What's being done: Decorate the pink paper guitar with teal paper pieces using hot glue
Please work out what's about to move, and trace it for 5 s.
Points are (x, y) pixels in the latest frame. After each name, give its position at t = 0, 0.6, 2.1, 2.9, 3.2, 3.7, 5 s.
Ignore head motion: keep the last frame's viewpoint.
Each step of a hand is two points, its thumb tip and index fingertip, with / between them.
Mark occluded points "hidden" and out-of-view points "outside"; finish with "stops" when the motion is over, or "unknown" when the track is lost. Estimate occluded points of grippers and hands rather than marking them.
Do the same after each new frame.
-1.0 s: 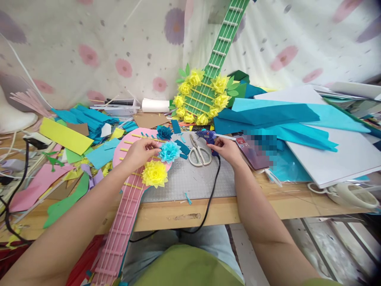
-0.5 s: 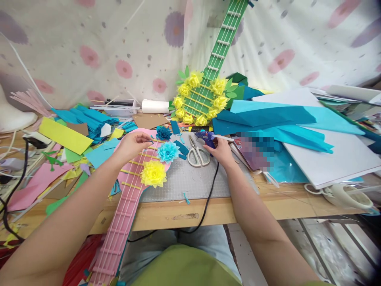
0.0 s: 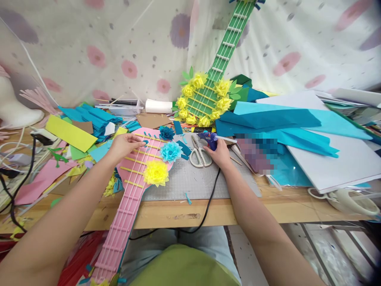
blue hot glue gun: (210, 139) (210, 139) (216, 137) (202, 143) (201, 143) (205, 140) (210, 141)
small teal paper leaf: (145, 142) (144, 138) (152, 137) (173, 141) (174, 142) (177, 141) (166, 134)
left hand: (149, 144)/(141, 142) (145, 138)/(143, 140) (154, 138)/(152, 140) (172, 143)/(171, 144) (173, 143)/(172, 145) (177, 143)/(175, 143) (164, 134)/(155, 136)
right hand: (203, 146)/(212, 139) (205, 145)/(210, 141) (208, 139)/(208, 142) (194, 148)/(197, 152) (194, 149)/(196, 151) (198, 145)/(199, 146) (169, 137)/(166, 131)

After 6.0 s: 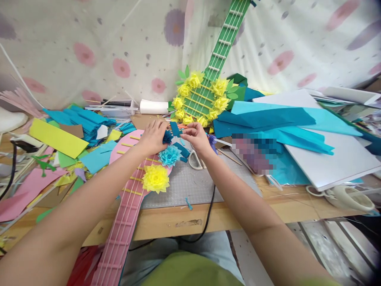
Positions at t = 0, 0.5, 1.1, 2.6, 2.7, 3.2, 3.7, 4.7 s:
small teal paper leaf: (179, 133) (178, 134) (168, 137) (165, 137) (166, 138) hidden hidden hidden
left hand: (166, 143)/(168, 129) (167, 141)/(173, 130) (163, 136)/(166, 124) (164, 140)/(170, 124) (164, 140)/(171, 124) (160, 128)/(162, 124) (118, 114)/(119, 116) (150, 154)/(152, 151)
right hand: (180, 135)/(189, 127) (180, 135)/(188, 128) (167, 140)/(174, 133) (168, 140)/(170, 134) (168, 140)/(170, 134) (178, 136)/(180, 130) (187, 145)/(190, 145) (205, 152)/(220, 154)

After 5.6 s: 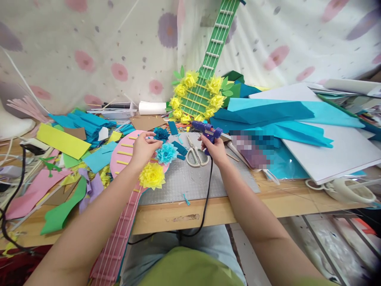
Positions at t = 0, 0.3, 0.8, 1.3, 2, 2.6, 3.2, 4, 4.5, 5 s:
blue hot glue gun: (208, 130) (194, 142) (193, 142) (194, 142) (204, 136) (205, 137) stops
small teal paper leaf: (160, 140) (163, 141) (165, 141) (166, 142) (159, 132) (160, 131) (163, 130) (157, 131) (160, 128) (177, 133)
left hand: (164, 142)/(155, 135) (165, 142)/(156, 135) (166, 142)/(157, 135) (168, 143)/(160, 136) (163, 135)/(157, 125) (163, 133)/(158, 125) (163, 130)/(158, 123) (157, 133)/(150, 125) (159, 130)/(149, 126) (163, 142)/(170, 128)
right hand: (200, 136)/(200, 140) (187, 147)/(188, 148) (185, 150)/(187, 146) (187, 148)/(187, 147) (197, 139)/(203, 140) (202, 142)/(212, 138) (171, 138)/(174, 137) (159, 134)/(163, 133) (159, 131)/(165, 131) (180, 136)/(183, 131)

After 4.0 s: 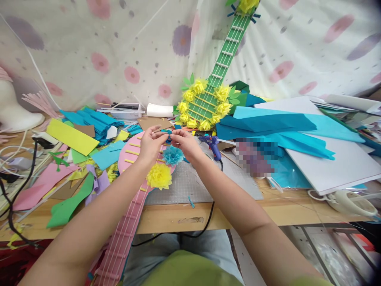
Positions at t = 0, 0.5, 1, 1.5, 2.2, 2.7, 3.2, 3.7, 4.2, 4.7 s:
small teal paper leaf: (168, 133) (171, 130) (185, 136) (187, 138) (177, 139) (176, 138) (175, 137) (175, 136) hidden hidden
left hand: (168, 135)/(161, 126) (170, 132)/(160, 127) (171, 143)/(178, 131) (175, 142)/(185, 135) (172, 139)/(178, 133) (172, 139)/(178, 132) (171, 137)/(178, 132) (171, 131)/(176, 126) (162, 129)/(166, 122) (159, 129)/(163, 123)
right hand: (170, 135)/(174, 135) (170, 132)/(175, 133) (188, 139)/(191, 135) (191, 141)/(193, 136) (178, 142)/(180, 139) (177, 141)/(179, 138) (176, 140)/(178, 136) (179, 138)/(180, 135) (179, 144)/(181, 137) (177, 143)/(178, 134)

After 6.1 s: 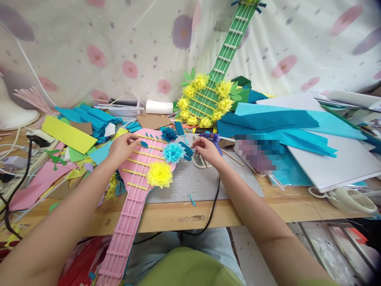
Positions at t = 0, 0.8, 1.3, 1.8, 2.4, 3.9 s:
blue hot glue gun: (215, 141) (212, 140) (211, 140) (211, 141) (214, 135) (185, 138)
small teal paper leaf: (144, 145) (144, 145) (143, 146) (144, 145) (143, 144) (158, 139)
left hand: (141, 141)/(138, 141) (145, 141)/(139, 140) (145, 142)/(140, 140) (143, 141)/(142, 140) (138, 140)/(136, 131) (159, 140)/(153, 133)
right hand: (196, 149)/(194, 145) (212, 148)/(221, 146) (206, 144)/(211, 144) (207, 144)/(211, 146) (209, 138)/(209, 143) (178, 145)/(180, 144)

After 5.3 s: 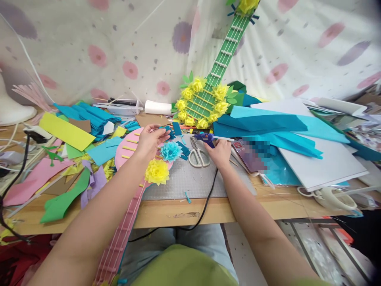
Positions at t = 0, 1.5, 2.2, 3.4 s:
small teal paper leaf: (167, 130) (183, 138) stops
left hand: (166, 130)/(159, 127) (169, 140)/(174, 129) (170, 138)/(179, 136) (168, 134)/(171, 140)
right hand: (205, 144)/(213, 144) (187, 137)/(189, 135) (188, 144)/(190, 142) (185, 143)/(190, 141)

